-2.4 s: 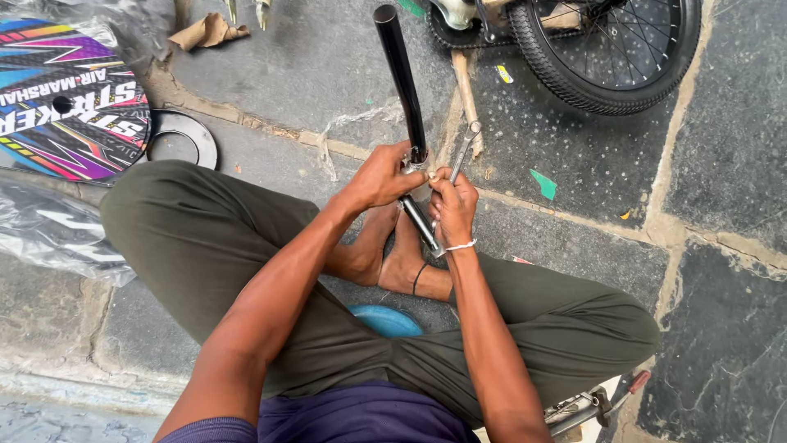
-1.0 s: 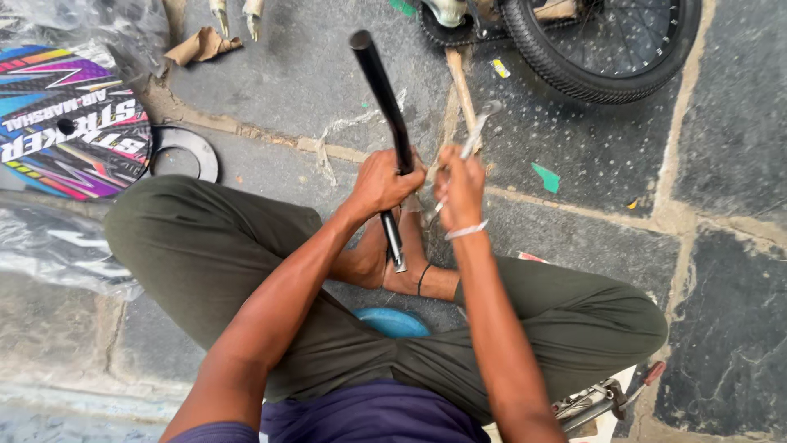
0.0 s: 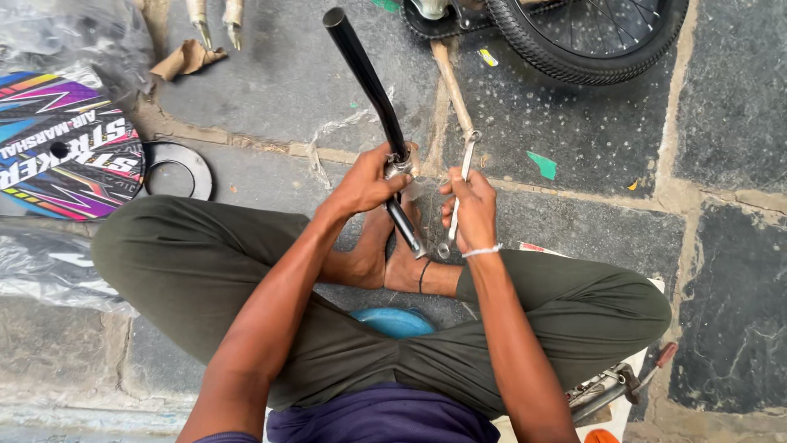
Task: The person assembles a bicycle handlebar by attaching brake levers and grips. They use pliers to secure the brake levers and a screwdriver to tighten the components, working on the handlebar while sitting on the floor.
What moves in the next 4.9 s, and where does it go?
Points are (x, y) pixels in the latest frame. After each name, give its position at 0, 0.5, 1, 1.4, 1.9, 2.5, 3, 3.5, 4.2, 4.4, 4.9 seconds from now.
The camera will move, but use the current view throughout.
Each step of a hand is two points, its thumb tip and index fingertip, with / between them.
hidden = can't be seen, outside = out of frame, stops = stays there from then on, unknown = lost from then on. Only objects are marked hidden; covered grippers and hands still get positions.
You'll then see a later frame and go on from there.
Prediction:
black bicycle handlebar with stem: (398, 160) (392, 164) (384, 152) (379, 136) (410, 96) (447, 51) (484, 21) (459, 17) (468, 45) (465, 48) (473, 62)
silver ring spanner: (460, 194) (446, 200) (465, 177) (465, 129) (448, 151) (462, 113) outside outside (491, 93) (496, 105) (521, 32)
left hand: (409, 179)/(411, 147) (405, 163)/(400, 169) (399, 146)/(391, 159) (396, 127)/(383, 147) (427, 85)/(419, 100) (467, 38)/(453, 61) (507, 10)/(485, 42) (480, 9)/(464, 34) (486, 40)/(475, 59) (485, 38)/(474, 57) (486, 58)/(476, 67)
right hand: (454, 176)/(450, 178) (436, 184)/(432, 181) (444, 186)/(441, 177) (446, 148)/(442, 138) (422, 139)/(430, 147) (459, 119)/(455, 119) (544, 18)/(555, 9) outside (493, 70)/(488, 86) (494, 109)/(483, 95) (513, 56)/(518, 42)

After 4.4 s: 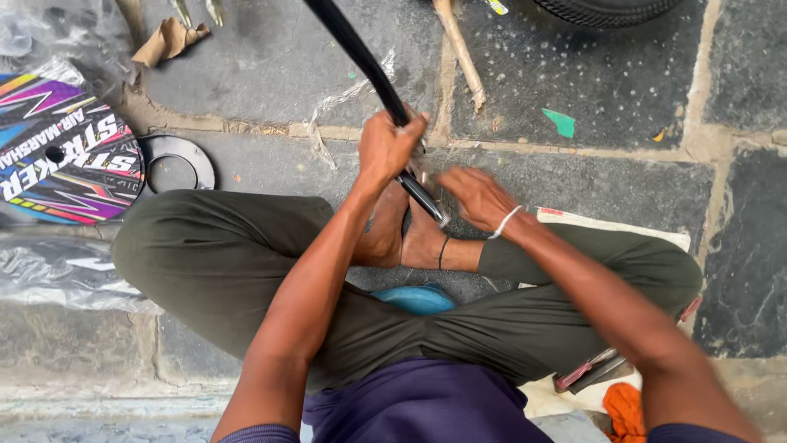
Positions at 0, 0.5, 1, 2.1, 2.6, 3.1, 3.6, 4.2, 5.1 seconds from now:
black bicycle handlebar with stem: (403, 126) (416, 132) (420, 119) (433, 143) (436, 141) (426, 148) (439, 156) (452, 155) (379, 212)
silver ring spanner: (449, 187) (463, 121) (522, 67) (511, 117) (519, 102) (468, 187) (530, 153) (552, 123) outside
left hand: (425, 115)/(417, 133) (434, 129)/(423, 136) (447, 86)/(439, 103) (457, 140)/(446, 150) (457, 120)/(449, 132) (453, 127)/(446, 136) (470, 161)/(463, 170) (477, 133)/(469, 141) (443, 325)/(453, 311)
right hand: (448, 190)/(432, 177) (455, 151)/(462, 132) (459, 111)/(484, 82) (490, 145)/(488, 139) (484, 126)/(509, 115) (473, 164)/(476, 171) (509, 177)/(517, 170) (499, 139)/(531, 130) (783, 340)/(786, 342)

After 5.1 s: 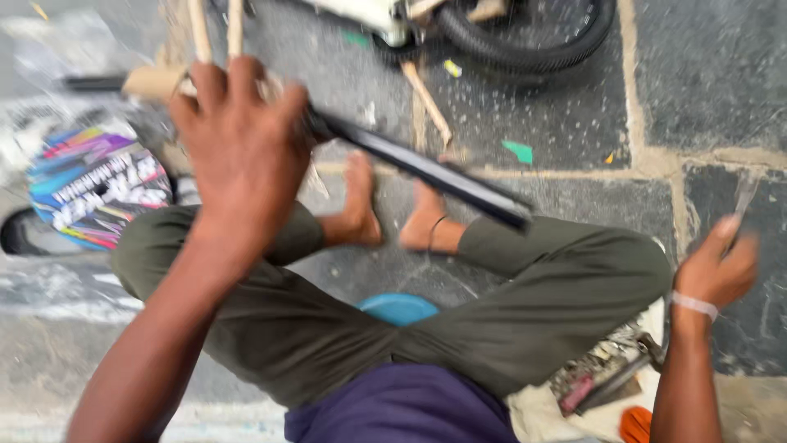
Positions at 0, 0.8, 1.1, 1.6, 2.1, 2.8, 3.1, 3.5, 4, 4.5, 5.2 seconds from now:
black bicycle handlebar with stem: (289, 113) (416, 224) (416, 198) (424, 204) stops
large clear plastic bag: (80, 52) (80, 52) (80, 52) (122, 50) (253, 77) (410, 110) (426, 104) (443, 104) (465, 100) (449, 117) (439, 99)
left hand: (305, 133)/(298, 98) (425, 212)/(428, 201) (382, 186)/(383, 163) (52, 14)/outside unknown
right hand: (695, 228)/(707, 240) (557, 267)/(556, 267) (476, 193)/(488, 180) (472, 186)/(488, 176) (445, 133)/(446, 123) (447, 111)/(443, 108) (439, 122)/(443, 110) (468, 108)/(469, 102) (447, 114)/(448, 114) (503, 108)/(509, 107) (517, 102)/(515, 95)

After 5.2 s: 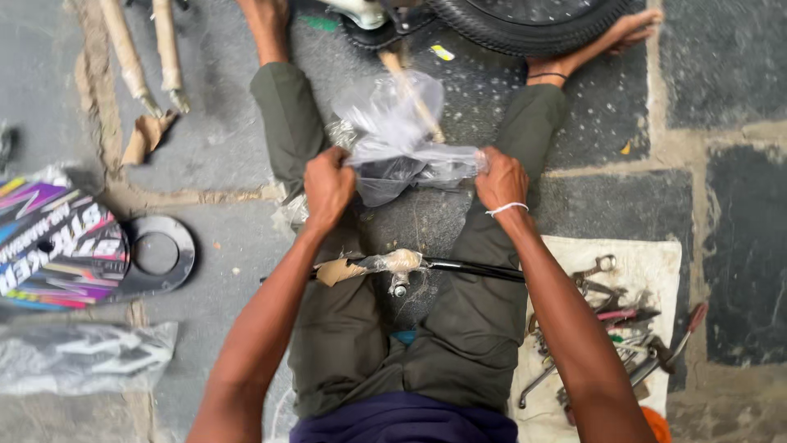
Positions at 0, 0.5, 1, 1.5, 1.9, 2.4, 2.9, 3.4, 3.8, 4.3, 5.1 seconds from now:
large clear plastic bag: (396, 138) (151, 169) (210, 290) (204, 282) (227, 309) (223, 306) (201, 326) (222, 322) (226, 322) (208, 326) (201, 292)
left hand: (346, 157)/(348, 146) (94, 230)/(94, 212) (198, 324)/(203, 318) (190, 284)/(183, 277) (180, 311)/(167, 312) (169, 311)/(166, 313) (148, 325)/(150, 328) (213, 241)/(210, 239) (219, 267)/(211, 269) (195, 278)/(194, 275) (174, 321)/(178, 316)
right hand: (483, 152)/(481, 142) (282, 159)/(285, 166) (255, 210)/(252, 208) (233, 248)/(241, 233) (234, 263)/(242, 252) (249, 267)/(245, 261) (232, 288)/(222, 286) (251, 304)/(236, 293) (244, 285)/(243, 247) (226, 290)/(240, 276) (249, 236)/(270, 238)

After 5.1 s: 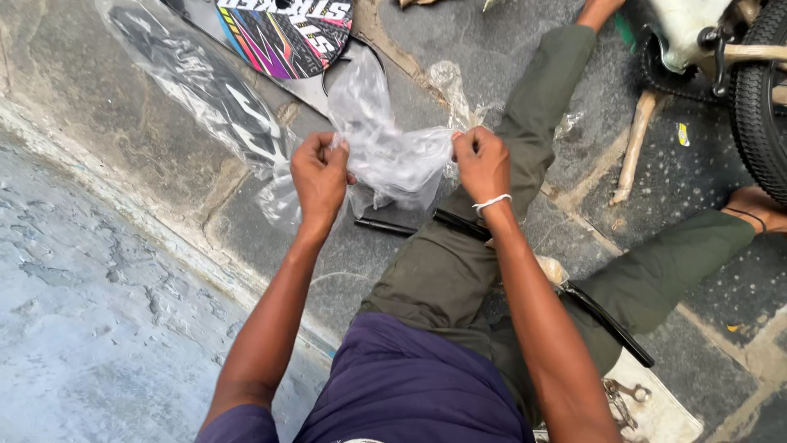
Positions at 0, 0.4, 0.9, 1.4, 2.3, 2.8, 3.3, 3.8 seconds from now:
large clear plastic bag: (384, 141) (170, 31) outside stops
small clear plastic packet: hidden (380, 163) (368, 160) (392, 136) (455, 139) (397, 106) (471, 161) (477, 168)
left hand: (344, 144)/(344, 143) (159, 68)/(88, 60) (362, 170)/(356, 154) (336, 147)/(339, 142) (448, 122)/(455, 118) (385, 83)/(381, 69) (415, 96)/(478, 116) (468, 153)/(471, 155)
right hand: (454, 134)/(458, 149) (571, 234)/(578, 234) (540, 285)/(556, 276) (497, 185)/(502, 162) (457, 205)/(454, 217) (398, 279)/(386, 272) (470, 218)/(459, 216) (487, 216)/(476, 240)

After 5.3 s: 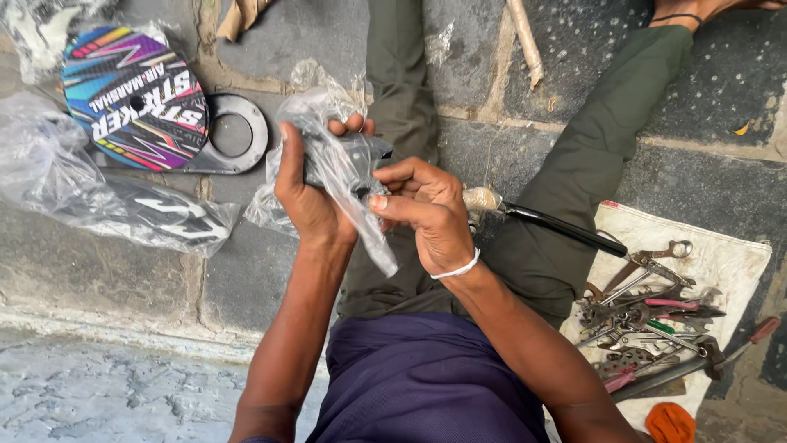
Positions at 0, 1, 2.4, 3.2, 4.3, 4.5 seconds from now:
small clear plastic packet: (342, 172) (372, 166) (278, 147) (313, 91) stops
grey and black brake lever: hidden hidden (429, 283) (495, 343) (579, 236) (601, 282)
grey and black brake lever: hidden hidden (447, 244) (542, 319) (636, 238) (636, 238)
left hand: (278, 130)/(329, 127) (296, 134)/(351, 114) (228, 105)/(241, 79) (517, 307)/(508, 297) (563, 208)/(578, 251) (584, 277)/(582, 297)
right hand: (383, 201)/(382, 184) (409, 198)/(409, 181) (455, 248)/(441, 237) (554, 313)/(536, 300) (634, 274)/(621, 252) (628, 300)/(606, 281)

